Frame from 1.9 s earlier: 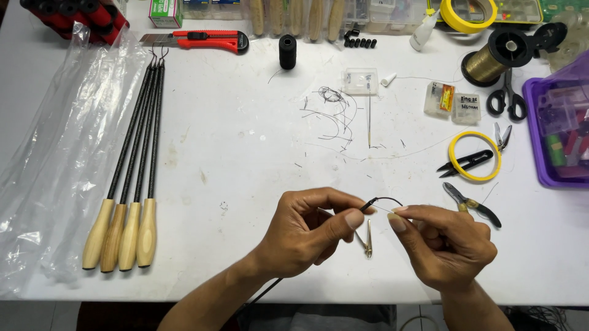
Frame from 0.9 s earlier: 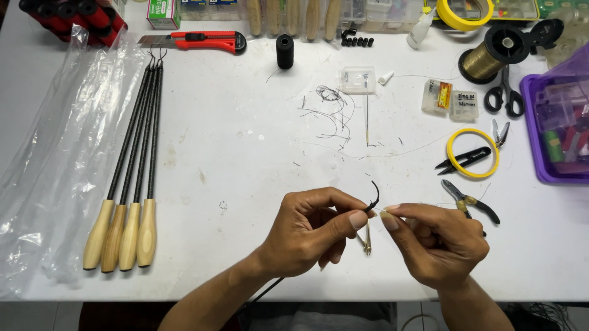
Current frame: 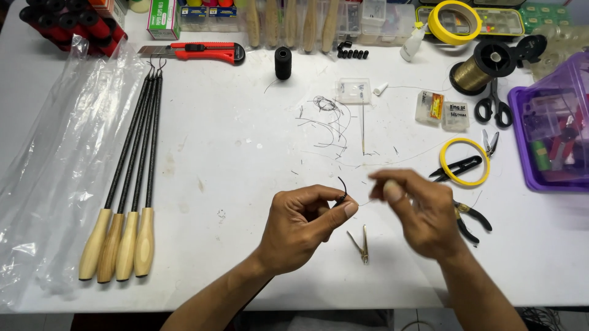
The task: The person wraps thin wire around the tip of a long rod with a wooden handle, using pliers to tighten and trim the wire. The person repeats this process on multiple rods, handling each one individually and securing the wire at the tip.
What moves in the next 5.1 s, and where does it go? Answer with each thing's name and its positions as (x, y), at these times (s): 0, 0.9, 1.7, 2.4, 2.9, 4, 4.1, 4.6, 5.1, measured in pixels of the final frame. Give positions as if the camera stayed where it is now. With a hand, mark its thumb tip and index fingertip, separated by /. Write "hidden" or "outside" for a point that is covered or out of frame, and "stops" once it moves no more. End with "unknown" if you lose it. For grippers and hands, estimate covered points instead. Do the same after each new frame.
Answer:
thin metal needle tool: (363, 127) (363, 116) (381, 99) (380, 100) (413, 145) (379, 239) (380, 240) (415, 181) (369, 115)
length of thin wire: (367, 203) (374, 205) (384, 207) (384, 208) (386, 210) (382, 211) stops
left hand: (352, 209)/(352, 205) (342, 204)/(345, 200) (343, 205)/(346, 201) (344, 205)/(347, 201) (342, 204)/(345, 205) (340, 203)/(340, 204) (340, 202)/(340, 203) (340, 203)/(340, 205) (340, 204)/(338, 210)
right hand: (389, 190)/(373, 177) (367, 121)/(369, 127) (387, 97)/(387, 100) (385, 98)/(385, 100) (425, 147)/(429, 147) (397, 247)/(406, 246) (399, 246)/(407, 245) (439, 196)/(446, 195) (367, 115)/(373, 123)

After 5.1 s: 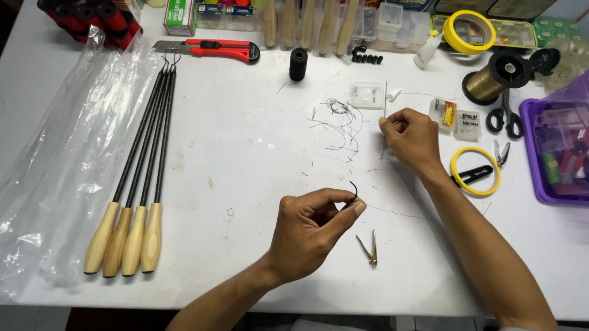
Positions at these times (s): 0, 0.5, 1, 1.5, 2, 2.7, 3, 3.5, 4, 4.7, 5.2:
long black rod with curved tip: (350, 202) (349, 200) (349, 202) (349, 201) (350, 201) (345, 196) (341, 192) stops
metal nail clipper: (371, 252) (371, 252) (371, 252) (371, 252) (371, 252) (371, 252) (371, 252) (371, 252) (354, 227) (353, 235) (356, 233)
length of thin wire: (400, 214) (404, 212) (393, 211) (398, 215) (399, 213) (404, 214) (408, 209) (417, 215) stops
left hand: (360, 207)/(357, 213) (360, 206)/(357, 212) (361, 208)/(360, 207) (359, 209)/(361, 203) (360, 210)/(361, 205) (357, 205)/(357, 203) (354, 200)/(351, 200) (355, 205)/(355, 206) stops
right hand: (381, 120)/(386, 128) (378, 115)/(384, 129) (396, 160)/(395, 169) (418, 163)/(407, 176) (423, 163)/(410, 177) (460, 192)/(442, 179) (433, 283)/(418, 255) (353, 255)/(371, 236) (353, 243)/(365, 247) (339, 247)/(357, 242) (343, 241)/(359, 238)

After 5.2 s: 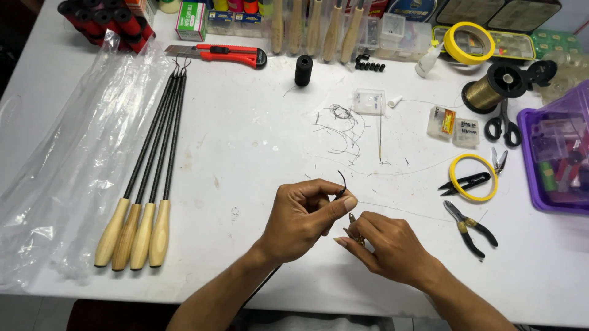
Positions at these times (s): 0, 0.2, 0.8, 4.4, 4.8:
metal nail clipper: (354, 231) (354, 229) (347, 247) (343, 244) (337, 240)
length of thin wire: (410, 212) (408, 211) (424, 255) (378, 261) (354, 228)
right hand: (342, 238)/(358, 236) (341, 237)/(356, 235) (339, 248)/(352, 249) unknown

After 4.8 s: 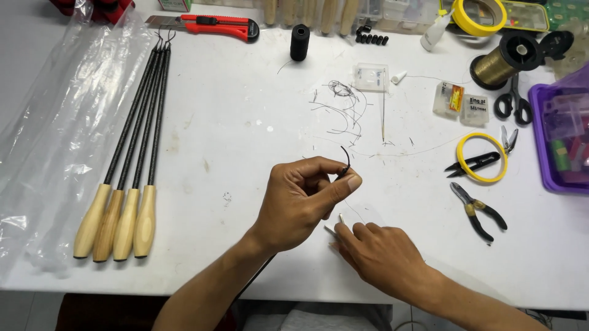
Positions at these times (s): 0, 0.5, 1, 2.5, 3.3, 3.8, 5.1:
long black rod with curved tip: (342, 172) (345, 173) (355, 167) (357, 199) (369, 199) stops
metal nail clipper: (338, 228) (357, 246) (405, 192) (421, 199) (408, 210) (406, 213) (401, 210)
length of thin wire: (357, 214) (352, 223) (375, 245) (389, 252) stops
left hand: (355, 182)/(353, 179) (357, 181)/(355, 179) (353, 176)/(351, 162) (376, 205)/(374, 195) (379, 212)/(381, 213) (380, 215)/(381, 217) (382, 212)/(384, 213)
right hand: (337, 246)/(341, 223) (362, 266)/(370, 265) (414, 209)/(415, 211) (424, 221)/(473, 188) (401, 235)/(442, 225) (400, 239)/(438, 228) (406, 230)/(431, 223)

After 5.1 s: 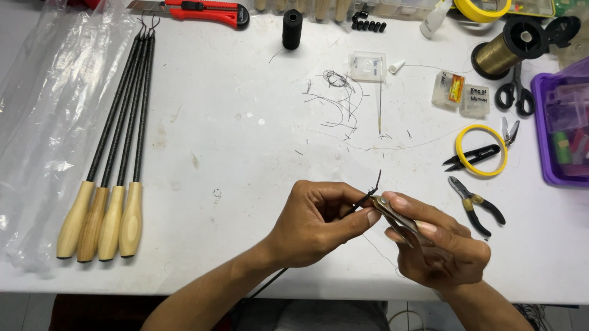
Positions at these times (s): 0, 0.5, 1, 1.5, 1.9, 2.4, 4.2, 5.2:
long black rod with curved tip: (361, 201) (354, 204) (349, 198) (344, 187) (333, 178) (340, 181) (337, 177) (336, 176)
metal nail clipper: (396, 218) (405, 191) (416, 218) stops
length of thin wire: (380, 254) (383, 264) (379, 265) (383, 210) (437, 225) (413, 260) (406, 257) (426, 273)
left hand: (376, 215)/(378, 215) (375, 214)/(377, 217) (368, 204)/(375, 204) (359, 199)/(362, 194) (350, 187)/(352, 191) (356, 192)/(358, 192) (352, 187)/(354, 190) (351, 184)/(353, 188)
right hand: (401, 231)/(428, 226) (393, 195)/(401, 185) (402, 222)/(357, 188) (398, 215)/(385, 218) (540, 267)/(534, 285) (553, 245)/(554, 220) (488, 228)/(473, 186) unknown

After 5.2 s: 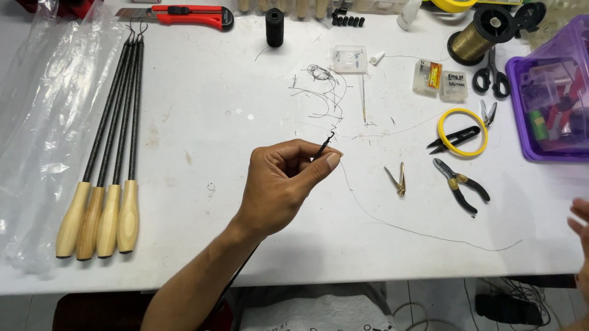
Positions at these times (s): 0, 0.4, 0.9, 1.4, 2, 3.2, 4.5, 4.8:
long black rod with curved tip: (321, 150) (332, 158) (332, 164) (333, 200) (341, 213) (345, 191) (338, 192) (333, 195)
length of thin wire: (410, 232) (374, 220) (379, 169) (465, 253) (415, 235) (388, 196) (364, 178) (357, 178)
left hand: (336, 156)/(339, 161) (346, 166)/(347, 169) (350, 170)/(350, 156) (319, 147)/(336, 147) (270, 294)/(275, 256) (328, 215)/(347, 172) (346, 194)/(345, 175) (345, 194)/(341, 169)

